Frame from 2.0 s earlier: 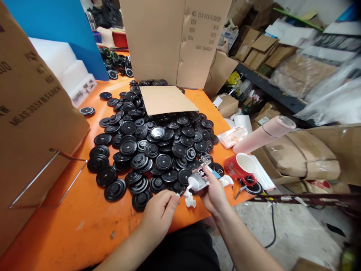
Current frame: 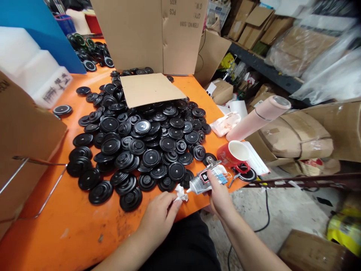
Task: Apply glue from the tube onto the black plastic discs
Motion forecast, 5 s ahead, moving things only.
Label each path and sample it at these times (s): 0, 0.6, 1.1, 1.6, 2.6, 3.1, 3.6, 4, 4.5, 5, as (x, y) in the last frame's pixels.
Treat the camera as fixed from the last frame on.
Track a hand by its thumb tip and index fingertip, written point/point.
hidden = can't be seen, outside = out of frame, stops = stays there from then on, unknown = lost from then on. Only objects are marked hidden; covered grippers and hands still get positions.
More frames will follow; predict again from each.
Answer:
glue tube with binder clips: (206, 180) (204, 181) (204, 182) (205, 183) (204, 183) (204, 183) (204, 182) (206, 183) (204, 224) (181, 232)
left hand: (180, 201)/(182, 205) (179, 199)/(182, 204) (180, 200)/(183, 206) (181, 200)/(182, 209) (181, 201)/(185, 206) (181, 200)/(184, 204) (178, 201)/(182, 199) (167, 199)/(168, 200) (185, 205)/(200, 230) (180, 217)/(183, 234)
right hand: (208, 171)/(204, 177) (206, 172)/(201, 177) (205, 173)/(200, 174) (206, 175)/(200, 176) (205, 177)/(196, 178) unknown

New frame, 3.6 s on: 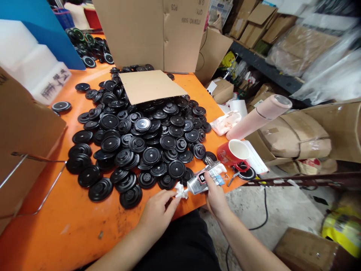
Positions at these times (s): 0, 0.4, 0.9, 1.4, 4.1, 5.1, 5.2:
glue tube with binder clips: (204, 180) (205, 181) (203, 221) (181, 229) (153, 225) (160, 215) (161, 216)
white tissue sheet: hidden hidden hidden hidden (228, 104) (190, 179) (184, 192)
pink and white tissue pack: (225, 123) (225, 123) (225, 123) (225, 123) (217, 119) (212, 124) (212, 124)
left hand: (178, 198)/(181, 197) (167, 196)/(168, 197) (185, 202)/(200, 227) (180, 214)/(183, 230) (145, 243)/(166, 219) (156, 222)/(172, 205) (159, 222)/(174, 203)
right hand: (205, 172)/(197, 173) (207, 174)/(200, 174) (196, 219)/(189, 203) (188, 242)/(173, 231) (222, 112)/(224, 110) unknown

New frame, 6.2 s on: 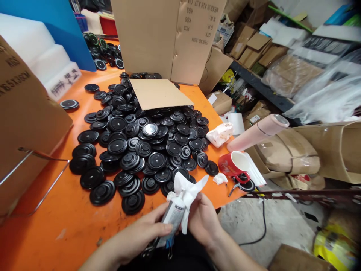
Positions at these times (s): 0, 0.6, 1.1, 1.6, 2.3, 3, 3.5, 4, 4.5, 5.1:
glue tube with binder clips: (172, 219) (177, 217) (177, 223) (175, 217) (178, 230) (177, 221) (176, 240) (172, 221) (170, 234) (172, 223)
white tissue sheet: (188, 191) (185, 188) (190, 192) (183, 188) (195, 201) (187, 194) (193, 200) (186, 197) (189, 198) (182, 196)
left hand: (174, 227)/(179, 201) (178, 227)/(180, 202) (178, 231)/(185, 209) (177, 227)/(179, 202) (177, 234)/(182, 213) (176, 222)/(181, 206) (174, 222)/(185, 214) (176, 231)/(176, 210) (171, 219)/(184, 215) (182, 238)/(174, 203)
right hand: (190, 191)/(184, 191) (188, 196)/(182, 195) (188, 201)/(175, 199) (185, 198)/(181, 194) (186, 199)/(178, 195) (185, 199)/(179, 190) (189, 199)/(173, 198) (181, 201)/(177, 189) (184, 198)/(173, 201) (183, 196)/(178, 192)

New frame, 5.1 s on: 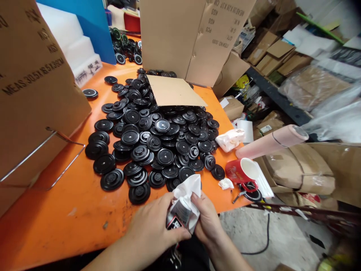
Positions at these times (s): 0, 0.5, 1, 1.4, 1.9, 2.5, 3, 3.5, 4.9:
glue tube with binder clips: (178, 218) (176, 218) (173, 214) (170, 215) (173, 212) (167, 223) (164, 216) (164, 210) (167, 212)
white tissue sheet: (190, 194) (191, 198) (183, 193) (180, 197) (186, 194) (184, 203) (185, 192) (184, 190) (190, 193)
left hand: (186, 235)/(180, 200) (171, 233)/(181, 198) (180, 228)/(179, 195) (177, 223)/(175, 186) (181, 223)/(177, 197) (176, 236)/(177, 210) (171, 225)/(172, 204) (171, 216)/(171, 200) (173, 219)/(173, 202)
right hand: (191, 194)/(185, 189) (188, 202)/(181, 198) (182, 197)/(179, 191) (183, 195)/(181, 190) (185, 200)/(180, 191) (181, 202)/(177, 208) (191, 185)/(186, 183) (196, 189)/(190, 181) (190, 184)/(189, 181)

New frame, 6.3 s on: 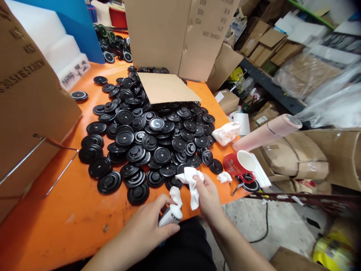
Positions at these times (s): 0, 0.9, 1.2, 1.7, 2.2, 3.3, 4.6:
glue tube with binder clips: (170, 218) (164, 214) (164, 208) (166, 201) (166, 202) (163, 202) (162, 205)
white tissue sheet: (192, 183) (178, 198) (213, 182) (217, 184) (214, 184) (217, 181) (219, 179)
left hand: (175, 224)/(175, 207) (171, 221)/(173, 203) (170, 212)/(168, 196) (172, 207)/(167, 191) (171, 207)/(165, 191) (169, 207)/(161, 191) (167, 203)/(161, 182)
right hand: (191, 180)/(188, 184) (184, 193)/(180, 193) (217, 179)/(212, 179) (224, 187)/(223, 179) (223, 196)/(221, 190) (221, 190)/(223, 181) (226, 184)/(224, 183)

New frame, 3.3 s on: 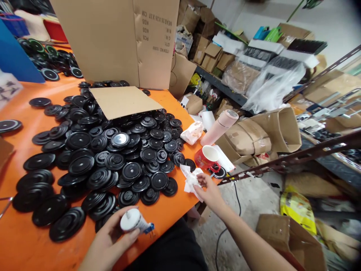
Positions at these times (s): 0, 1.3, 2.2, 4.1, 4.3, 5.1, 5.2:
glue tube with binder clips: (134, 222) (135, 225) (147, 230) hidden outside (151, 245) (151, 246)
white tissue sheet: (191, 179) (193, 177) (140, 193) hidden hidden hidden hidden
left hand: (140, 225)/(134, 210) (138, 221)/(133, 201) (145, 239)/(151, 211) unknown
right hand: (195, 187)/(195, 178) (199, 179)/(198, 179) (149, 210)/(148, 214) unknown

